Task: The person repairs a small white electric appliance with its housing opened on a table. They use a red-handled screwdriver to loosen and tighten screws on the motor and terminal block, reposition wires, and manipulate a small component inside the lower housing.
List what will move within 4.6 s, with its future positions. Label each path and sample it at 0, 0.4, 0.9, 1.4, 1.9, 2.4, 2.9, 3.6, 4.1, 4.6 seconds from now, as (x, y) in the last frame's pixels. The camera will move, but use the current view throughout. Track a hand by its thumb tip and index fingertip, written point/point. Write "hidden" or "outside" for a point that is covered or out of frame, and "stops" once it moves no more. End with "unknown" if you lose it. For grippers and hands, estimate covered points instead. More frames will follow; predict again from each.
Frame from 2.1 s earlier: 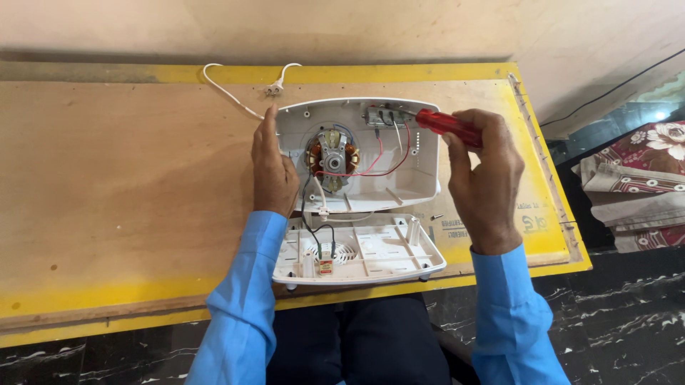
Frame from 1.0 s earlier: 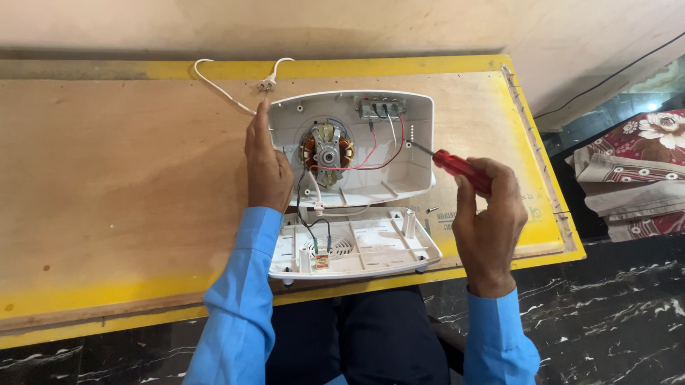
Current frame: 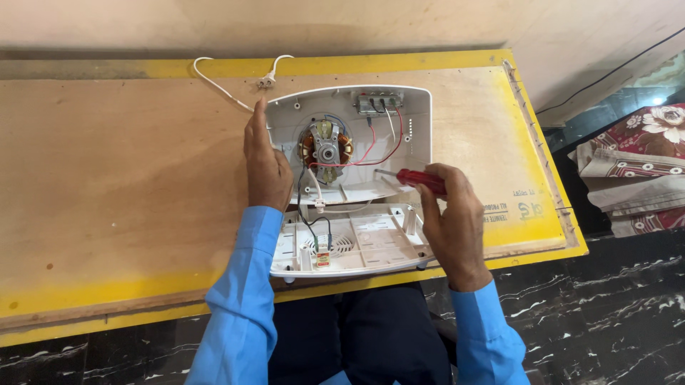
red-handled screwdriver: (410, 178) (376, 184) (378, 184) (390, 180) (374, 183) (381, 183) (379, 182) (428, 188) (426, 178) (389, 180)
right hand: (421, 186)/(431, 168) (389, 190)/(395, 169) (391, 189)/(397, 172) (401, 184)/(406, 171) (389, 191)/(391, 177) (413, 190)/(390, 179) (411, 191)/(382, 185) (453, 207)/(452, 184) (457, 203)/(461, 179) (415, 200)/(418, 177)

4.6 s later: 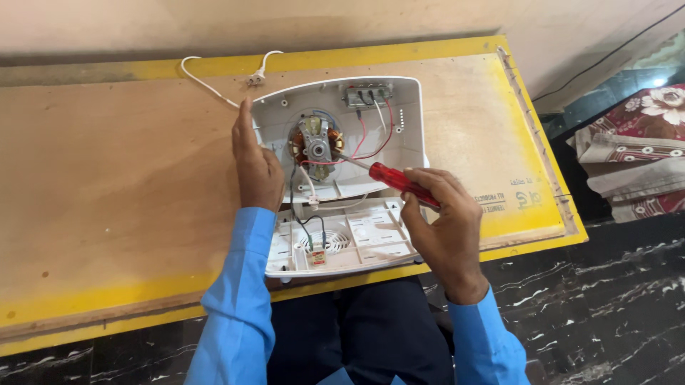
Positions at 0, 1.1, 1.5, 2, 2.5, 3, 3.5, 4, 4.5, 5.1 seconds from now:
red-handled screwdriver: (384, 174) (417, 158) (434, 140) (485, 167) (515, 215) (469, 226) (462, 220) (451, 211) (449, 211) hidden
left hand: (262, 153)/(245, 99) (262, 155)/(246, 98) (263, 155)/(246, 98) (264, 153)/(246, 96) (250, 164)/(237, 139) (260, 246)/(258, 231) (246, 249)/(242, 234) (240, 214)/(249, 205) (303, 127)/(317, 117) (345, 87)/(341, 90)
right hand: (411, 194)/(413, 170) (443, 185)/(449, 160) (454, 166)/(462, 142) (513, 196)/(519, 176) (537, 248)/(534, 230) (482, 249)/(485, 235) (468, 238)/(479, 228) (457, 230)/(465, 223) (470, 199)/(475, 186) (395, 113)/(397, 101)

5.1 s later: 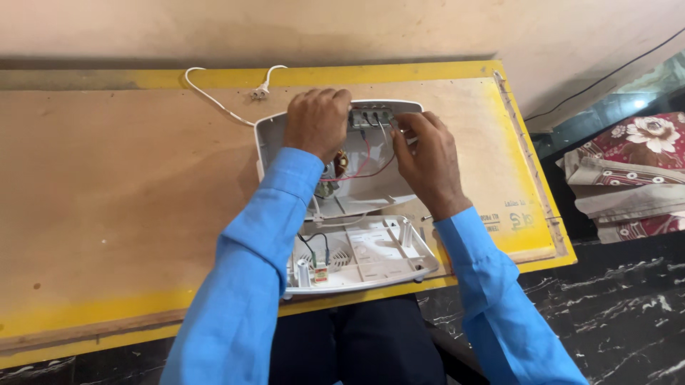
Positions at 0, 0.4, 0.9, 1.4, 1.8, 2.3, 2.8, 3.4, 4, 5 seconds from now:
left hand: (347, 104)/(343, 107) (346, 111)/(344, 112) (344, 114)/(344, 114) (344, 113)/(344, 113) (343, 113)/(341, 115) (340, 114)/(338, 115) (339, 115)/(338, 115) stops
right hand: (396, 133)/(398, 121) (388, 128)/(391, 118) (385, 122)/(389, 120) (384, 121)/(388, 120) (382, 123)/(387, 122) (383, 127)/(389, 125) (386, 136)/(394, 135) (387, 127)/(384, 114) (387, 130)/(383, 117) (385, 140)/(392, 141)

